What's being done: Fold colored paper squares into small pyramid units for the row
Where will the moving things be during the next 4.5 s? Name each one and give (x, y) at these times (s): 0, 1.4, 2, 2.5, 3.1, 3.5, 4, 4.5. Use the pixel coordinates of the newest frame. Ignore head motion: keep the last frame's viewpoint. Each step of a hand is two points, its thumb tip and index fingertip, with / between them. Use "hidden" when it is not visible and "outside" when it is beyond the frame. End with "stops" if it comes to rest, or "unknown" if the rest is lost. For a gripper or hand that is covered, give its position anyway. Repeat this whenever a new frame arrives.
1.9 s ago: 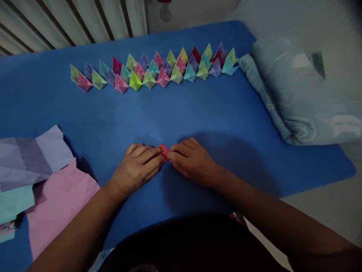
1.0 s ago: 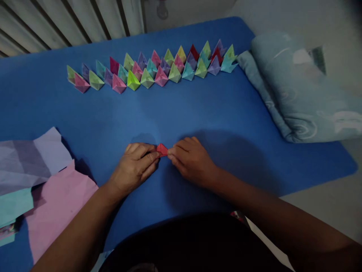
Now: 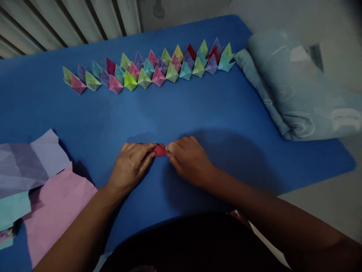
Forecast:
left hand: (155, 154)/(157, 146) (156, 157)/(158, 151) (157, 155)/(161, 150) (158, 151)/(157, 151) (159, 149)/(157, 150) (158, 148)/(155, 144) (158, 149)/(154, 144) (156, 151)/(150, 141)

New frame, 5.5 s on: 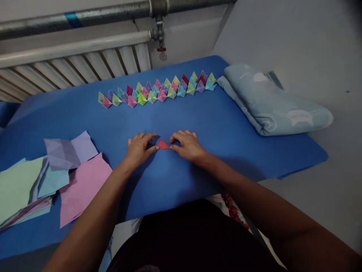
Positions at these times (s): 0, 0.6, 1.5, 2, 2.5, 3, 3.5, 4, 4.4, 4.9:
red folded origami paper: (163, 144) (166, 144) (154, 134) (152, 130) (152, 134) (156, 135) (150, 135) (159, 147) stops
left hand: (158, 145)/(159, 136) (163, 146)/(165, 144) (154, 132)/(152, 129) (150, 127)/(150, 126) (155, 134)/(151, 128) (158, 136)/(155, 132) (152, 136)/(149, 132) (155, 146)/(160, 147) (156, 150)/(161, 149) (159, 151)/(161, 149)
right hand: (172, 145)/(170, 143) (167, 123)/(167, 123) (158, 131)/(153, 131) (160, 132)/(150, 131) (155, 131)/(156, 134) (154, 131)/(157, 135) (159, 136)/(152, 135) (163, 147)/(160, 149) (165, 151)/(163, 150) (166, 147)/(168, 151)

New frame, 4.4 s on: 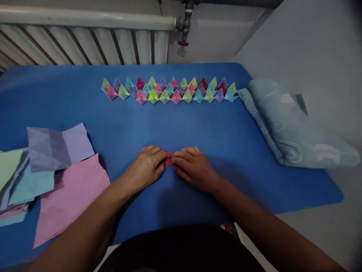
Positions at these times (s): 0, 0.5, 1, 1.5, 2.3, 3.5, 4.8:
left hand: (164, 162)/(169, 161) (168, 163)/(169, 161) (167, 160)/(167, 160) (166, 155)/(164, 159) (166, 155)/(163, 157) (165, 156)/(160, 156) (166, 161)/(168, 158)
right hand: (174, 165)/(171, 163) (176, 161)/(176, 164) (175, 159)/(175, 161) (175, 156)/(175, 159) (171, 154)/(176, 157) (171, 155)/(176, 153) (184, 148)/(185, 143)

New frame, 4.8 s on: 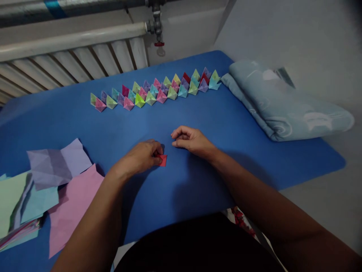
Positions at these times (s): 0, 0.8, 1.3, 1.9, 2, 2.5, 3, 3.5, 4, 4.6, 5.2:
red folded origami paper: (162, 160) (159, 161) (161, 161) (165, 137) (166, 138) (166, 138) (165, 140) (165, 141) (166, 142) (167, 159) (166, 155)
left hand: (159, 159)/(161, 156) (160, 161)/(158, 157) (160, 158)/(159, 161) (163, 136)/(160, 140) (164, 136)/(162, 141) (163, 139)/(161, 141) (160, 136)/(159, 142) (163, 142)/(161, 143) (164, 146)/(165, 144) (165, 163)/(167, 159) (164, 160)/(166, 158)
right hand: (172, 144)/(174, 139) (164, 158)/(160, 154) (164, 155)/(165, 156) (163, 142)/(167, 148) (164, 141)/(168, 147) (166, 141)/(170, 146) (165, 143)/(168, 146) (166, 145)/(167, 149) (167, 144)/(168, 148) (171, 163)/(168, 158) (172, 158)/(170, 159)

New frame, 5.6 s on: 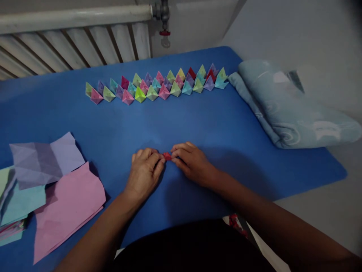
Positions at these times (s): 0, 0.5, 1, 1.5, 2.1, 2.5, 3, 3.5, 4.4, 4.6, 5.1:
left hand: (164, 159)/(164, 160) (163, 157)/(164, 160) (163, 156)/(163, 161) (163, 156)/(161, 160) (161, 158)/(156, 160) (161, 158)/(152, 160) (161, 159)/(152, 160) (165, 161)/(154, 161) (156, 159)/(155, 159) (156, 154)/(159, 152) (162, 160)/(162, 162)
right hand: (174, 158)/(171, 160) (173, 156)/(173, 159) (172, 154)/(174, 160) (170, 154)/(173, 158) (170, 156)/(173, 156) (172, 156)/(175, 155) (172, 157)/(175, 156) (174, 157)/(175, 156) (179, 156)/(174, 154) (170, 143)/(167, 143) (168, 135)/(168, 134)

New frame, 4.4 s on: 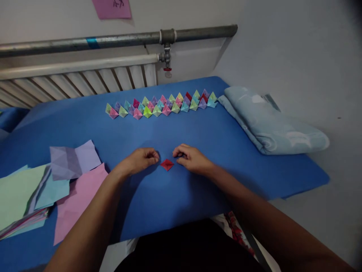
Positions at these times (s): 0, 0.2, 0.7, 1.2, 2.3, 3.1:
red folded origami paper: (167, 165) (167, 165) (168, 164) (163, 153) (160, 146) (159, 146)
left hand: (159, 161)/(158, 161) (159, 157)/(162, 156) (163, 162)/(164, 163) (158, 150)/(160, 152) (159, 146)/(156, 144) (155, 146)/(158, 142)
right hand: (177, 159)/(174, 157) (171, 148)/(168, 148) (169, 142)/(169, 141) (164, 151)/(161, 152) (167, 146)/(167, 149) (163, 151)/(161, 154)

